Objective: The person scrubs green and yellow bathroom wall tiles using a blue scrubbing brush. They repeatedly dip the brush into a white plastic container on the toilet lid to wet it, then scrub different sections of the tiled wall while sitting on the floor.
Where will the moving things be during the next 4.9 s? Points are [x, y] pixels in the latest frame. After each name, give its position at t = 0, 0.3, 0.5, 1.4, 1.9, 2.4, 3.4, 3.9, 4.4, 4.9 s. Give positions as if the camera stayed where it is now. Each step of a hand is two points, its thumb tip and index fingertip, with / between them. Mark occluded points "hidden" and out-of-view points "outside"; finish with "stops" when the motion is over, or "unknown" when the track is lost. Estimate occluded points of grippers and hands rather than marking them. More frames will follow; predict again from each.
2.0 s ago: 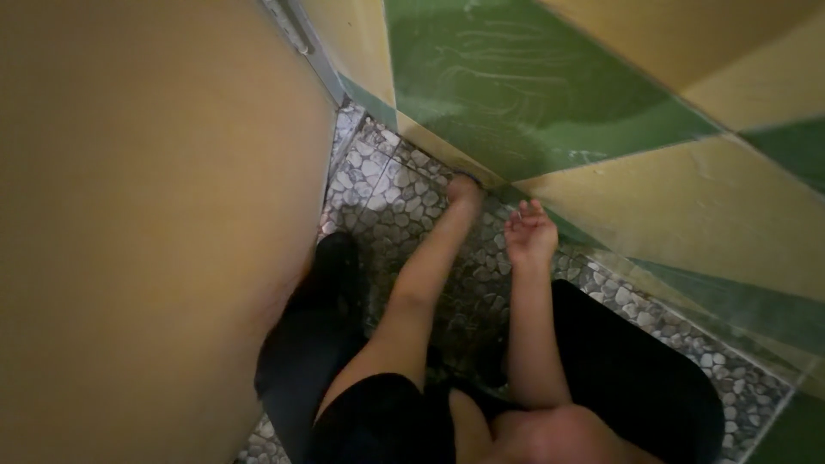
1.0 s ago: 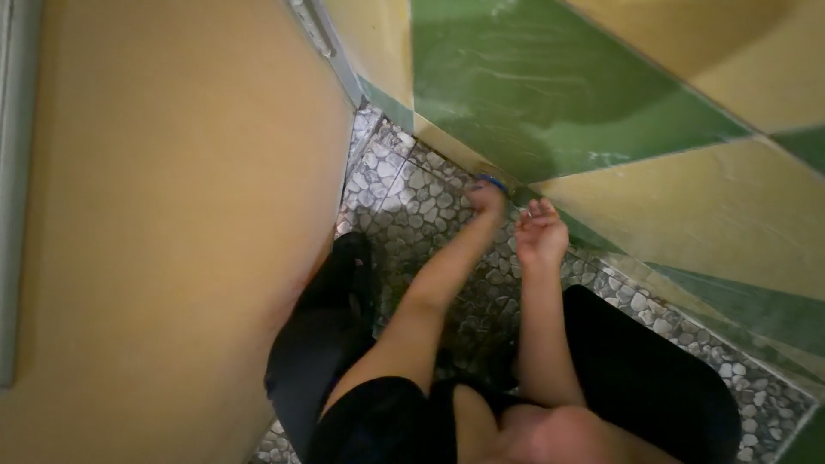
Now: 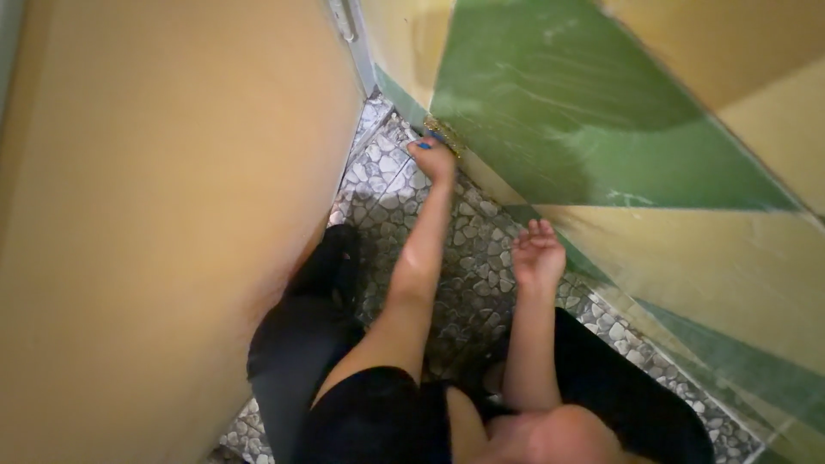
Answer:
blue scrubbing brush with gold scourer: [441, 138] [453, 163] [454, 161] [424, 144] [460, 165] [477, 196] [469, 174] [451, 159] [462, 176] [435, 150]
left hand: [420, 129]/[417, 134] [434, 146]/[427, 150] [435, 144]/[426, 148] [413, 139]/[406, 140] [447, 159]/[442, 161] [461, 179]/[455, 179] [454, 167]/[451, 166] [439, 151]/[437, 150] [452, 161]/[446, 162] [418, 138]/[418, 142]
right hand: [537, 239]/[544, 221] [539, 239]/[545, 219] [540, 236]/[545, 216] [541, 237]/[548, 218] [544, 241]/[553, 222] [547, 246]/[556, 226] [561, 250]/[573, 230] [550, 242]/[561, 221] stops

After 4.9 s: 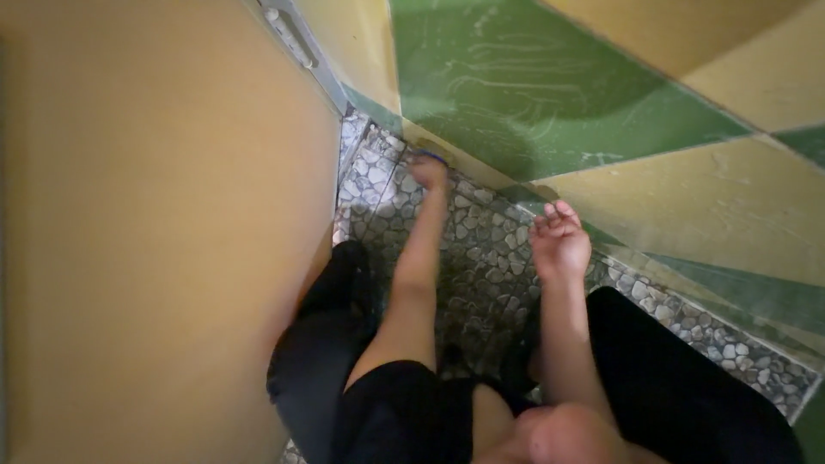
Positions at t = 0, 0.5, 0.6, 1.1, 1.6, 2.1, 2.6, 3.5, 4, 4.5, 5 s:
blue scrubbing brush with gold scourer: [432, 153] [383, 109] [394, 129] [369, 109] [373, 116] [387, 127] [385, 136] [354, 82] [352, 105] [361, 84] [362, 80]
left hand: [412, 145]/[414, 149] [370, 115]/[368, 123] [381, 123]/[378, 130] [357, 106]/[348, 110] [359, 103]/[364, 107] [376, 117]/[380, 125] [370, 118]/[378, 122] [347, 77]/[336, 91] [332, 92]/[325, 108] [350, 71]/[331, 96] [364, 78]/[342, 90]
right hand: [557, 229]/[565, 206] [544, 222]/[551, 199] [542, 220]/[549, 197] [541, 216]/[546, 193] [537, 213]/[542, 188] [532, 212]/[537, 187] [533, 210]/[541, 188] [500, 223]/[504, 188] [524, 273]/[530, 231] [553, 267]/[557, 230] [499, 191]/[496, 159]

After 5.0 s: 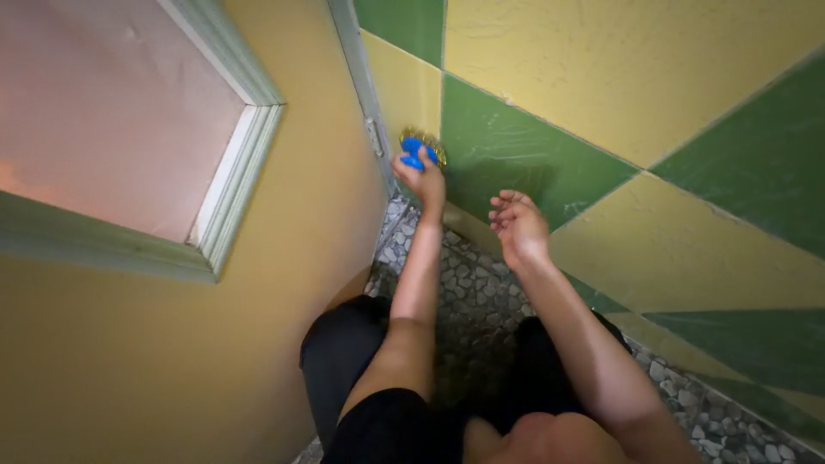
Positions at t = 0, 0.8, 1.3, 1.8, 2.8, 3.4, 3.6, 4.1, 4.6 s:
blue scrubbing brush with gold scourer: [420, 150] [399, 160] [400, 101] [414, 143] [410, 96] [399, 119] [390, 79] [402, 118] [411, 102]
left hand: [422, 148]/[406, 155] [380, 144]/[389, 144] [389, 99]/[381, 112] [398, 131]/[386, 150] [399, 95]/[392, 101] [384, 108]/[387, 119] [379, 71]/[377, 79] [391, 116]/[386, 134] [402, 107]/[392, 117]
right hand: [506, 214]/[504, 195] [521, 210]/[517, 196] [516, 217]/[513, 199] [513, 226]/[510, 211] [493, 235]/[488, 216] stops

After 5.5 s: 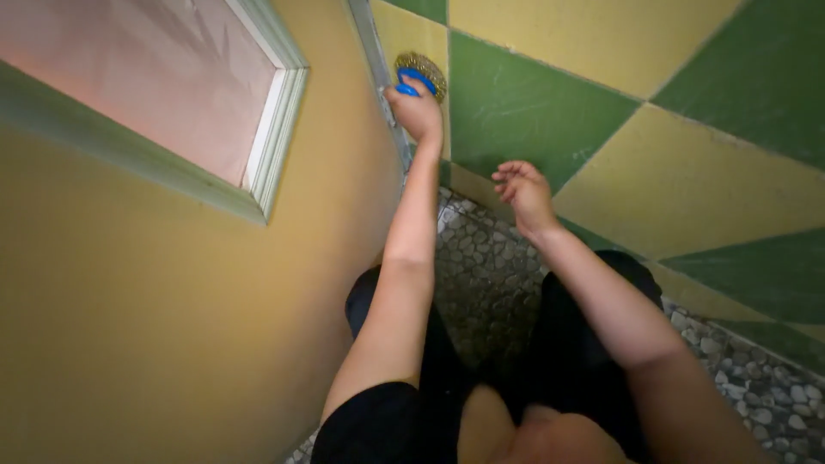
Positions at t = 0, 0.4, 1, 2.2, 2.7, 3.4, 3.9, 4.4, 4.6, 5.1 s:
blue scrubbing brush with gold scourer: [419, 79] [457, 84] [431, 99] outside outside outside [389, 9] outside [402, 23] outside
left hand: [407, 72]/[399, 85] [440, 83]/[432, 89] [417, 100]/[410, 107] [400, 2]/[391, 14] outside/[378, 16] outside/[394, 17] outside/[359, 18] outside [387, 10]/[369, 24] outside
right hand: [509, 189]/[502, 169] [515, 190]/[512, 169] [511, 187]/[507, 166] [505, 190]/[499, 166] [510, 186]/[505, 165] [515, 189]/[511, 171] [538, 196]/[535, 179] [537, 198]/[533, 179] [533, 197]/[529, 182] [530, 196]/[531, 180]

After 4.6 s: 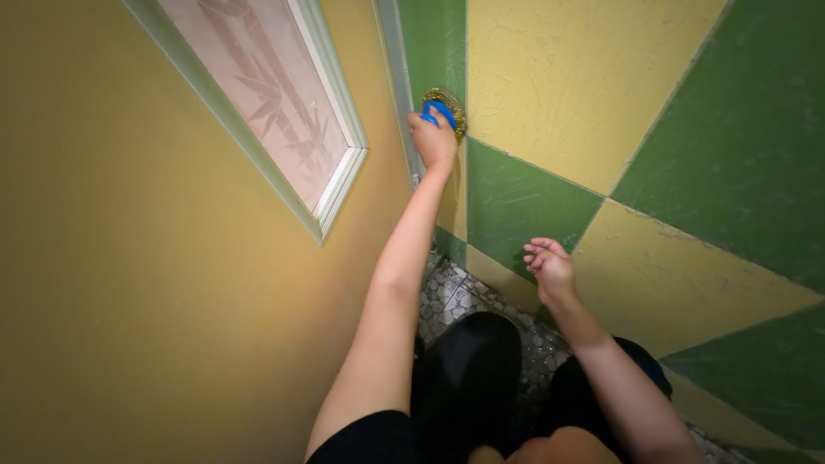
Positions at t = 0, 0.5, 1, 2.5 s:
blue scrubbing brush with gold scourer: [442, 113] [456, 83] [440, 160] [422, 42]
left hand: [433, 104]/[419, 112] [456, 81]/[437, 85] [451, 187]/[431, 164] [402, 172]/[398, 159]
right hand: [538, 254]/[534, 241] [532, 246]/[533, 232] [442, 182]/[435, 164] [417, 61]/[408, 49]

